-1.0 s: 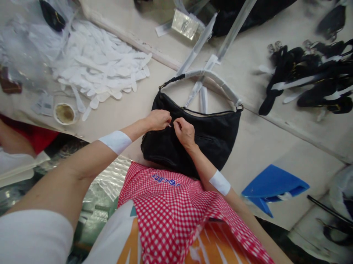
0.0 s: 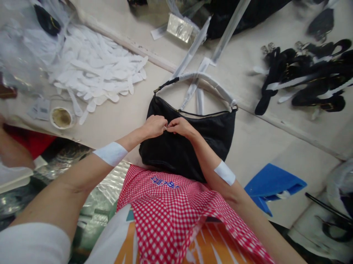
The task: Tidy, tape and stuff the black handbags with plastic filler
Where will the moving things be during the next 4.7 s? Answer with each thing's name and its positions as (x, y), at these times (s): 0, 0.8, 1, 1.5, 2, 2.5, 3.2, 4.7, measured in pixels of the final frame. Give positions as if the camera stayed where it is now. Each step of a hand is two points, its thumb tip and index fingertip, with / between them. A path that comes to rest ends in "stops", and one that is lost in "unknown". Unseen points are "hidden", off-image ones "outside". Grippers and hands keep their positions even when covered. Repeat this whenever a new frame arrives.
left hand: (165, 127)/(165, 128) (152, 132)/(159, 126) (151, 131)/(155, 121) (153, 136)/(159, 129) (167, 133)/(170, 132) (165, 131)/(166, 133) (163, 135)/(168, 135) (149, 132)/(146, 131)
right hand: (166, 130)/(167, 131) (165, 139)/(164, 128) (161, 131)/(162, 127) (171, 128)/(170, 128) (176, 131)/(176, 130) (170, 131)/(171, 131) (169, 133)/(165, 133) (166, 141)/(160, 132)

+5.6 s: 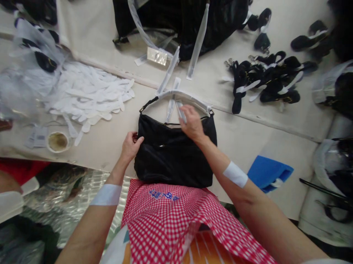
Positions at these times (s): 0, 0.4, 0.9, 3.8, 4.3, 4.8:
black handbag with white-wrapped handle: (175, 153) (178, 151) (193, 105) hidden hidden (137, 178)
clear plastic air-cushion filler sheet: (88, 213) (88, 213) (88, 213) (88, 213) (88, 213) (81, 251)
left hand: (143, 136)/(138, 133) (152, 114)/(149, 113) (127, 104)/(131, 103) (138, 192)/(141, 184) (109, 188)/(109, 182) (87, 212)/(92, 205)
right hand: (182, 119)/(179, 109) (212, 106)/(213, 110) (263, 159)/(258, 159) unknown

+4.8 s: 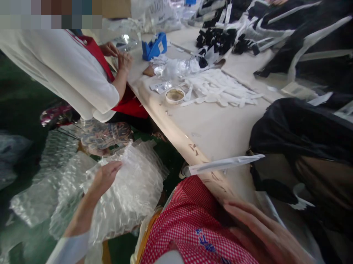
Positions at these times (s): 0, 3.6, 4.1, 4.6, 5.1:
black handbag with white-wrapped handle: (306, 150) outside outside outside outside
clear plastic air-cushion filler sheet: (126, 192) hidden (272, 168) (293, 174) (316, 181)
left hand: (119, 166)/(124, 166) outside unknown

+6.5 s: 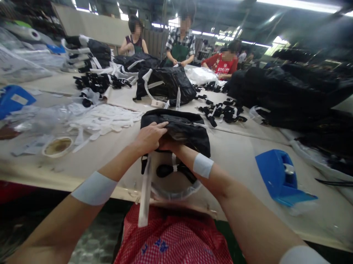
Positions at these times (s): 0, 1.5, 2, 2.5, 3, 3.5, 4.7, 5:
black handbag with white-wrapped handle: (175, 134) (175, 130) (173, 137) (176, 137) (183, 141) (191, 150) (188, 145) (187, 146)
left hand: (154, 138)/(167, 134) (170, 124)/(168, 128) (134, 148)/(135, 143) (140, 154)/(142, 154) (150, 164)/(152, 145) (164, 186)/(167, 183) (218, 161)/(223, 153) (225, 165)/(235, 162)

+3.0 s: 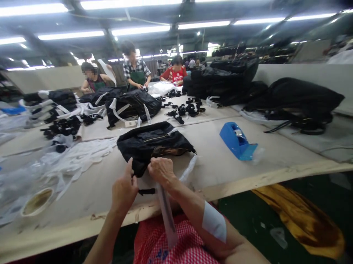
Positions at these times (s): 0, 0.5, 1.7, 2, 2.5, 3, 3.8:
black handbag with white-wrapped handle: (154, 147) (165, 151) (164, 148) (164, 150) (166, 146) (168, 146) (173, 153)
left hand: (133, 176)/(130, 160) (151, 190)/(154, 186) (192, 151)/(194, 143) (199, 152)/(205, 146) (191, 151)/(193, 149) (193, 152)/(195, 151) (147, 162)/(142, 158)
right hand: (151, 164)/(152, 167) (197, 147)/(197, 150) (204, 152)/(204, 155) (204, 155)/(203, 158) (203, 154)/(202, 158) (219, 157)/(217, 161) (204, 138)/(201, 144)

